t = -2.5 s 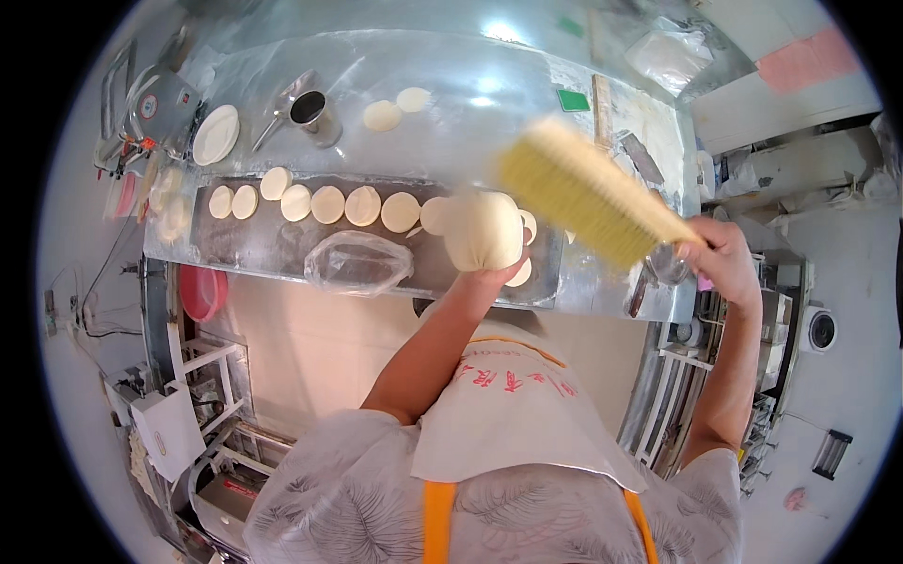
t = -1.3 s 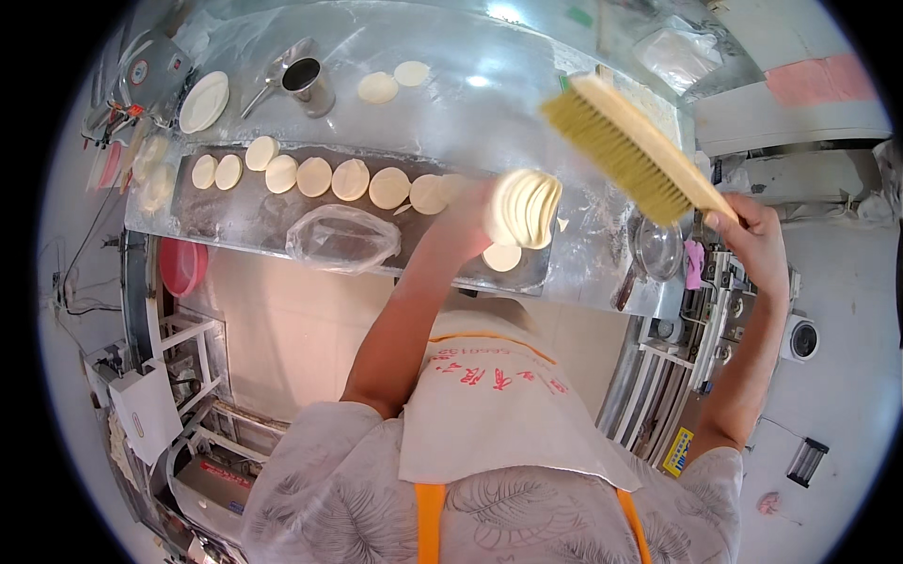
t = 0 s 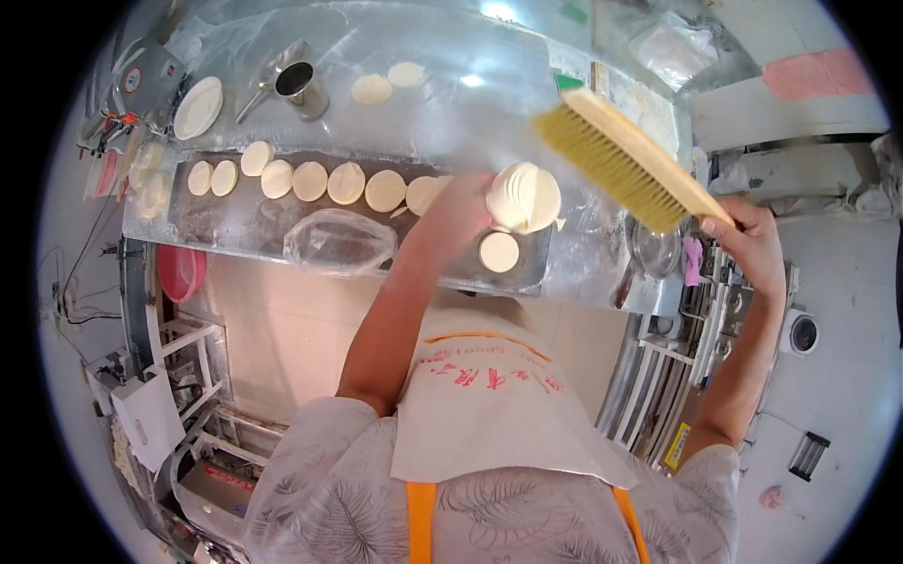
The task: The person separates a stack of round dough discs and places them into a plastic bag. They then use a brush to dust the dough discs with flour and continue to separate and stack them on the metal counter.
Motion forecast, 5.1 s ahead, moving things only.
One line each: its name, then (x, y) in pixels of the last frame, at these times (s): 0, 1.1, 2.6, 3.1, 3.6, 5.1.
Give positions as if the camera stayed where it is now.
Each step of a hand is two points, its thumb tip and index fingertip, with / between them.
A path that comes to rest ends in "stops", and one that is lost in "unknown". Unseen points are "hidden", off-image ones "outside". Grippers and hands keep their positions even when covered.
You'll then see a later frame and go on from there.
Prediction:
wooden brush with yellow bristles: (625, 158) (602, 190) (585, 241) (613, 197) (600, 180) (578, 215)
stack of round dough discs: (522, 197) (517, 213) (498, 203) (508, 209) (526, 221) (470, 209)
left hand: (513, 206)/(519, 187) (507, 211)/(517, 193) (496, 208)/(500, 193) (504, 205)/(514, 192) (517, 224)/(527, 208) (482, 210)/(486, 191)
right hand: (705, 236)/(703, 225) (695, 231)/(691, 219) (686, 262)/(682, 246) (700, 245)/(696, 235) (684, 229)/(686, 216) (674, 254)/(671, 237)

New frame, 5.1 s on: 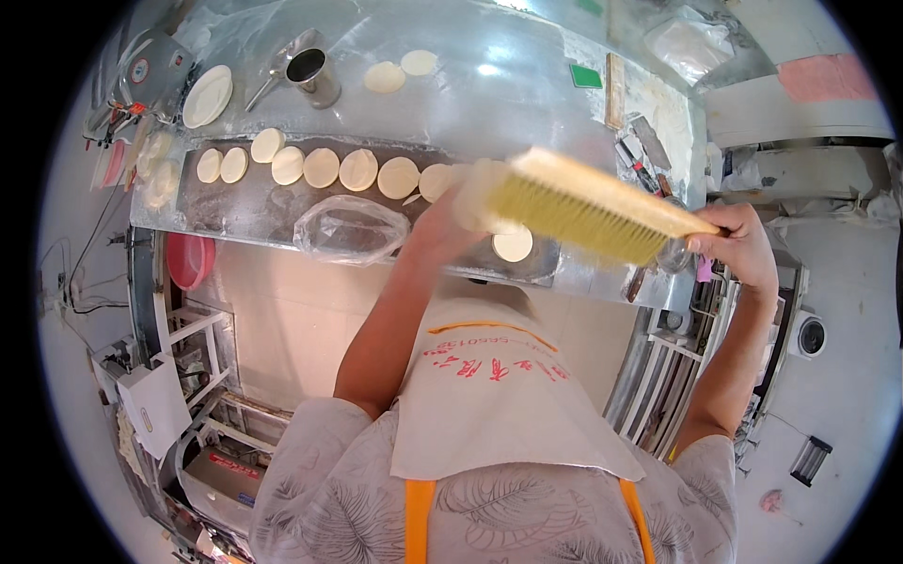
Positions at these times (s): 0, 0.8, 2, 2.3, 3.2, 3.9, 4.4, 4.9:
wooden brush with yellow bristles: (593, 204) (589, 227) (629, 160) (644, 160) (597, 221) (613, 228) (633, 161) (622, 165)
stack of round dough discs: (483, 197) hidden (492, 190) (493, 185) (495, 210) (508, 211) (528, 207) (515, 210)
left hand: (495, 199)/(499, 179) (517, 206)/(533, 190) (466, 186)/(483, 174) (508, 206)/(498, 166) (512, 197)/(540, 187) (511, 198)/(534, 185) (523, 204)/(538, 183) (492, 181)/(513, 178)
right hand: (689, 246)/(686, 229) (694, 240)/(693, 230) (721, 230)/(719, 229) (727, 233)/(727, 233) (718, 242)/(717, 225) (719, 249)/(726, 238) (729, 217)/(733, 215) (709, 207)/(712, 202)

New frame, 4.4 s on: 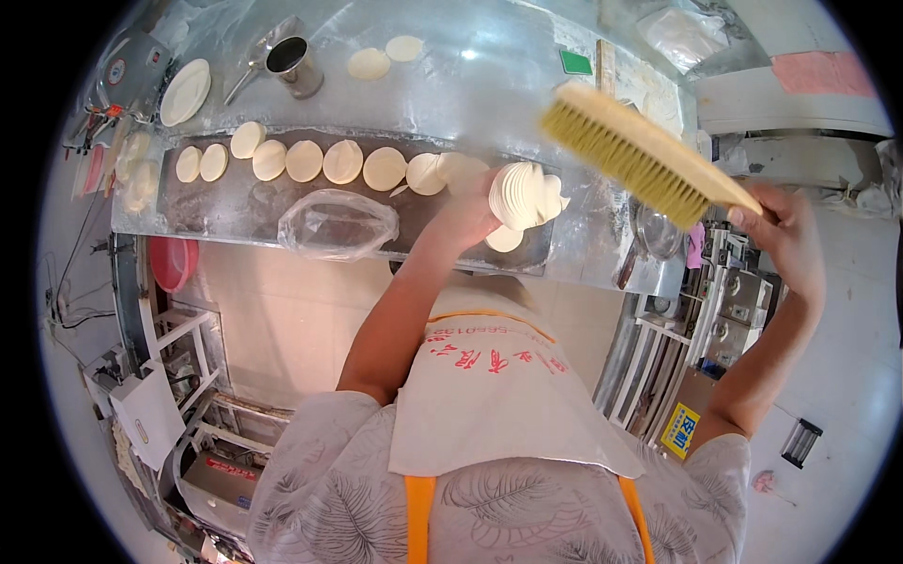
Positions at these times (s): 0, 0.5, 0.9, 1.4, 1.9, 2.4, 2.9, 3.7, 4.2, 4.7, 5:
wooden brush with yellow bristles: (635, 152) (623, 155) (651, 109) (596, 212) (605, 111) (548, 100) (581, 125) (490, 84) (539, 169) (596, 137) (600, 141)
stack of round dough discs: (523, 196) (509, 198) (491, 205) (485, 181) (504, 195) (517, 252) (494, 207) (482, 185) (460, 123) (477, 166) (471, 180)
left hand: (519, 193)/(534, 171) (485, 169)/(506, 165) (467, 176)/(488, 169) (530, 192)/(537, 170) (499, 189)/(525, 177) (519, 245)/(510, 220) (486, 201)/(474, 173) (500, 192)/(489, 169) (460, 150)/(480, 147) (470, 147)/(474, 144) (465, 160)/(466, 159)
right hand: (731, 213)/(734, 210) (711, 201)/(713, 196) (727, 181)/(728, 184) (712, 250)/(708, 238) (691, 188)/(689, 189) (547, 177)/(527, 164) (516, 206)/(540, 198) (514, 190)/(518, 179) (621, 250)/(615, 252) (645, 228)/(638, 232) (644, 232)/(638, 241)

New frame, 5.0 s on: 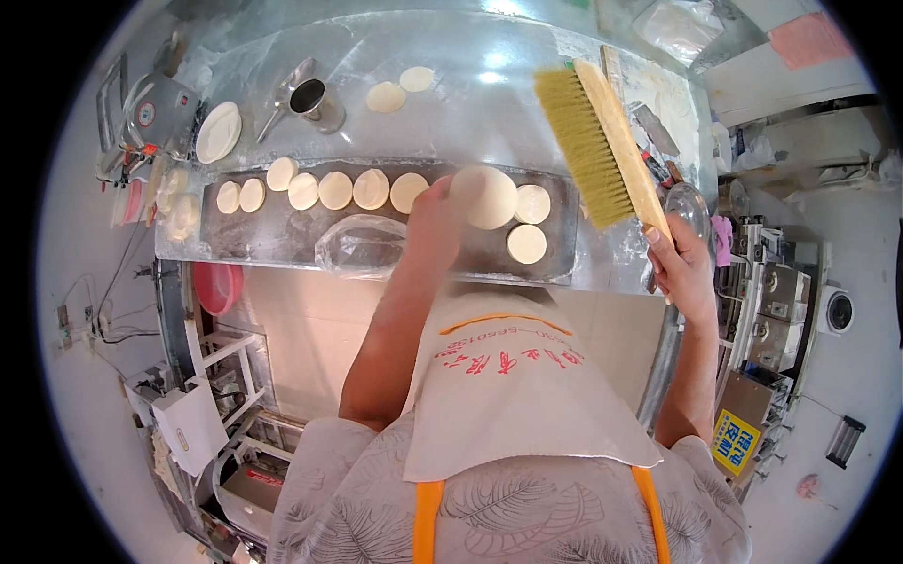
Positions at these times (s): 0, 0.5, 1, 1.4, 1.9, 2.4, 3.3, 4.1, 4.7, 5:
wooden brush with yellow bristles: (598, 147) (600, 154) (588, 162) (565, 213) (564, 172) (594, 152) (589, 132) (563, 207) (563, 197) (589, 142)
stack of round dough discs: (484, 197) (483, 193) (500, 194) (487, 187) (499, 199) (462, 184) (477, 188) (464, 183) (464, 195) (477, 201)
left hand: (476, 179)/(479, 178) (468, 184)/(474, 174) (482, 190)/(491, 177) (481, 191)/(489, 178) (484, 192)/(493, 180) (484, 184)/(490, 166) (482, 202)/(484, 174) (475, 190)/(478, 165) (474, 193)/(483, 171) (474, 206)/(480, 180)
right hand: (650, 231)/(648, 241) (655, 239)/(644, 249) (682, 229)/(679, 218) (665, 243)/(661, 223) (669, 215)/(660, 191) (700, 216)/(693, 198) (687, 198)/(689, 173) (680, 231)/(676, 205) (687, 242)/(677, 214) (687, 205)/(682, 182)

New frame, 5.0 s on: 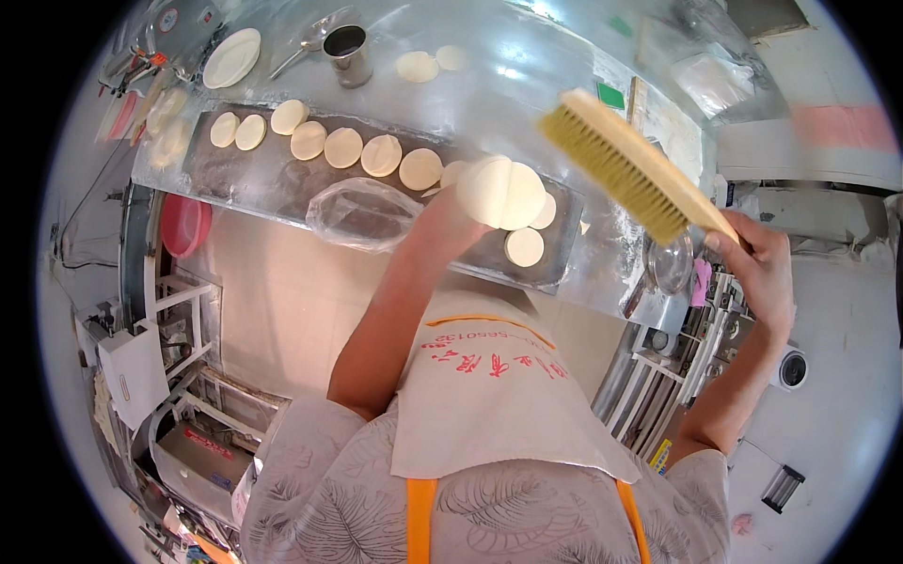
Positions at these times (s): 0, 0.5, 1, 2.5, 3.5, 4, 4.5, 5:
wooden brush with yellow bristles: (629, 165) (600, 168) (628, 139) (622, 151) (608, 177) (584, 216) (624, 141) (577, 217)
stack of round dough discs: (501, 193) (511, 200) (510, 198) (490, 185) (472, 173) (474, 168) (483, 192) (478, 193)
left hand: (498, 197)/(507, 172) (512, 204)/(522, 181) (505, 197)/(508, 175) (477, 178)/(479, 161) (468, 168)/(470, 152) (486, 175)/(493, 157) (491, 209)/(498, 178) (503, 233)/(510, 189)
right hand: (705, 244)/(703, 222) (692, 229)/(691, 207) (711, 222)/(710, 204) (697, 228)/(698, 212) (705, 259)/(702, 235) (697, 270)/(693, 244) (710, 210)/(714, 195) (694, 258)/(688, 235)

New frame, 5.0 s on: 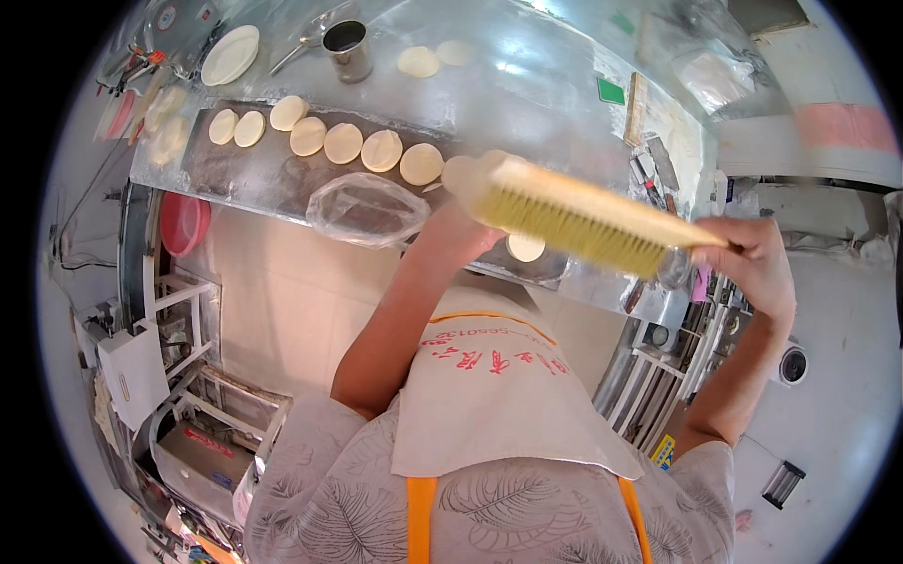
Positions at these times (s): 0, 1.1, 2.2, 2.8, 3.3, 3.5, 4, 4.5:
wooden brush with yellow bristles: (584, 213) (600, 192) (628, 177) (590, 212) (608, 176) (585, 209) (595, 162) (584, 168)
stack of round dough discs: (484, 188) (481, 184) (502, 175) (489, 193) (505, 193) (494, 197) (447, 210) (454, 260)
left hand: (509, 229)/(516, 185) (495, 206)/(501, 171) (483, 173)/(490, 157) (490, 188)/(493, 166) (490, 179)/(492, 170) (487, 184)/(490, 169) (454, 196)/(440, 192) (440, 246)/(442, 238)
right hand: (700, 256)/(695, 233) (705, 253)/(701, 230) (715, 256)/(716, 238) (695, 264)/(691, 240) (701, 255)/(699, 234) (687, 256)/(685, 239) (620, 206)/(611, 217) (542, 197)/(525, 203)

